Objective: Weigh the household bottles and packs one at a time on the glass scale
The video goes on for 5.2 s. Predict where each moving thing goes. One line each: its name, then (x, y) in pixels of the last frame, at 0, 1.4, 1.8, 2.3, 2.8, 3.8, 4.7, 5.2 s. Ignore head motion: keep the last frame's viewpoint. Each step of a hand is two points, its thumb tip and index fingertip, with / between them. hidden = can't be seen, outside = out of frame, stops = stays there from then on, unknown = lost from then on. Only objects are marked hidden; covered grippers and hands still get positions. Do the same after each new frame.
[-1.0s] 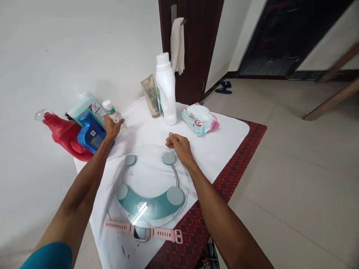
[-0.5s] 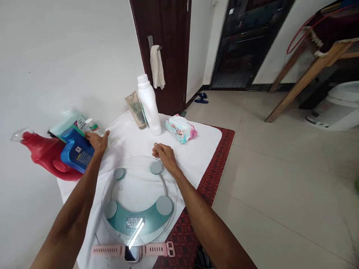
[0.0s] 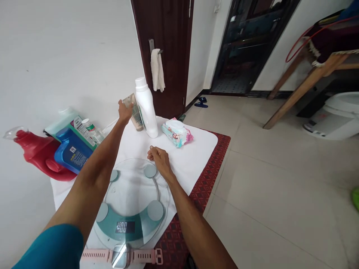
beige squeeze tube: (134, 112) (107, 173) (107, 172) (107, 172) (107, 172) (90, 136) (88, 140) (88, 140)
pink and teal wet wipes pack: (178, 133) (178, 133) (178, 133) (178, 133) (178, 133) (178, 133) (177, 133) (178, 150)
left hand: (134, 103)/(126, 99) (77, 179)/(97, 167) (87, 164)/(97, 174) (91, 167)/(100, 176) (95, 191)/(101, 169) (99, 143)/(90, 139) (99, 166)/(102, 170) (105, 167)/(106, 173)
right hand: (149, 143)/(148, 156) (146, 144)/(149, 156) (145, 146)/(149, 156) (147, 145)/(150, 155) (146, 145)/(148, 156) (147, 146)/(147, 156) (171, 142)/(184, 133) (167, 161)/(180, 155)

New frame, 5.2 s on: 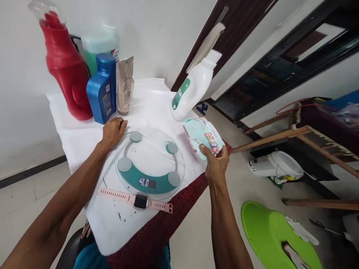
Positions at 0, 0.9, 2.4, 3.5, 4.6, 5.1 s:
pink and teal wet wipes pack: (204, 138) (154, 149) (159, 94) (142, 95) stops
large white detergent bottle with green label: (194, 87) (194, 87) (194, 87) (194, 81) (182, 119) (167, 110)
left hand: (125, 122)/(123, 128) (125, 122)/(122, 126) (156, 105)/(149, 91) (211, 77)/(196, 88) (180, 127)/(141, 145) (143, 106)/(131, 126)
right hand: (199, 144)/(208, 144) (197, 129)/(182, 136) (193, 128)/(179, 136) (197, 127)/(181, 136) (195, 126)/(182, 136) (192, 126)/(181, 135)

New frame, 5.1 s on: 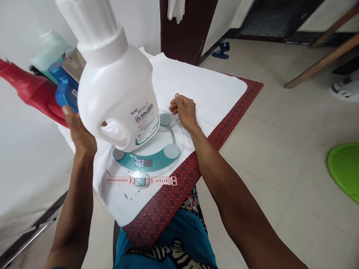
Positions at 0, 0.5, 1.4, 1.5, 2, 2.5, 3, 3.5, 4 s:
pink and teal wet wipes pack: (119, 85) (119, 85) (119, 85) (119, 85) (119, 85) (119, 85) (119, 85) (124, 91) (131, 92)
large white detergent bottle with green label: (117, 90) (117, 90) (129, 92) (128, 91) (57, 102) (64, 116) (76, 102) (84, 97) (77, 96)
left hand: (71, 101)/(97, 121) (96, 118)/(99, 134) (85, 119)/(108, 125) (100, 115)/(114, 127) (25, 114)/(45, 142) (42, 122)/(52, 143) (63, 104)/(73, 121) (79, 111)/(78, 119) (93, 111)/(69, 114)
right hand: (173, 88)/(171, 105) (173, 90)/(174, 105) (176, 91)/(174, 107) (176, 92)/(174, 107) (175, 92)/(172, 106) (174, 92)/(173, 106) (162, 95)/(170, 101) (107, 86)/(113, 74) (116, 94)/(121, 75)

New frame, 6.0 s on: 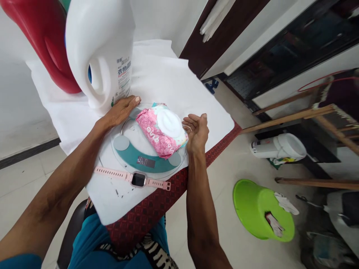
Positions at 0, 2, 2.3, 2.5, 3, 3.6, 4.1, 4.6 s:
large white detergent bottle with green label: (102, 46) hidden hidden (112, 15) (196, 60) (193, 89) (203, 88) (203, 88)

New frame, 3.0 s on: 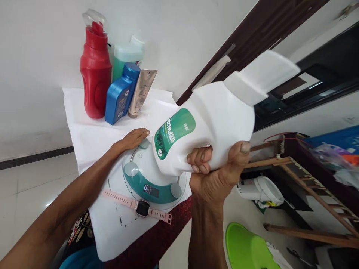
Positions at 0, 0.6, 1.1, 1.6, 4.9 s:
beige squeeze tube: (142, 92) (142, 92) (142, 92) (142, 92) (165, 96)
large white detergent bottle with green label: (208, 126) (201, 138) (214, 112) stops
right hand: (263, 133)/(207, 163) (235, 152)/(198, 173) unknown

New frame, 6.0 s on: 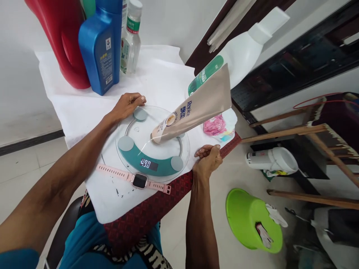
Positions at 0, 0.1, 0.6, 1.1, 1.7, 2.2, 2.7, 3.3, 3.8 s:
small clear bottle with white cap: (131, 41) (131, 41) (131, 41) (131, 41) (131, 41) (131, 41) (128, 47) (162, 47) (173, 125)
beige squeeze tube: (194, 108) (194, 108) (194, 108) (182, 113) (197, 63) (195, 67) (191, 72) stops
left hand: (145, 98)/(143, 106) (146, 98)/(143, 106) (145, 99)/(143, 105) (147, 98)/(143, 106) (146, 100)/(143, 108) (144, 102)/(144, 108) stops
right hand: (224, 139)/(204, 147) (220, 141)/(202, 148) (215, 140)/(200, 149) (148, 127)/(180, 107) (189, 68)/(195, 61) (184, 69)/(207, 60) (124, 21)/(137, 12) outside/(177, 7) (177, 108)/(188, 96)

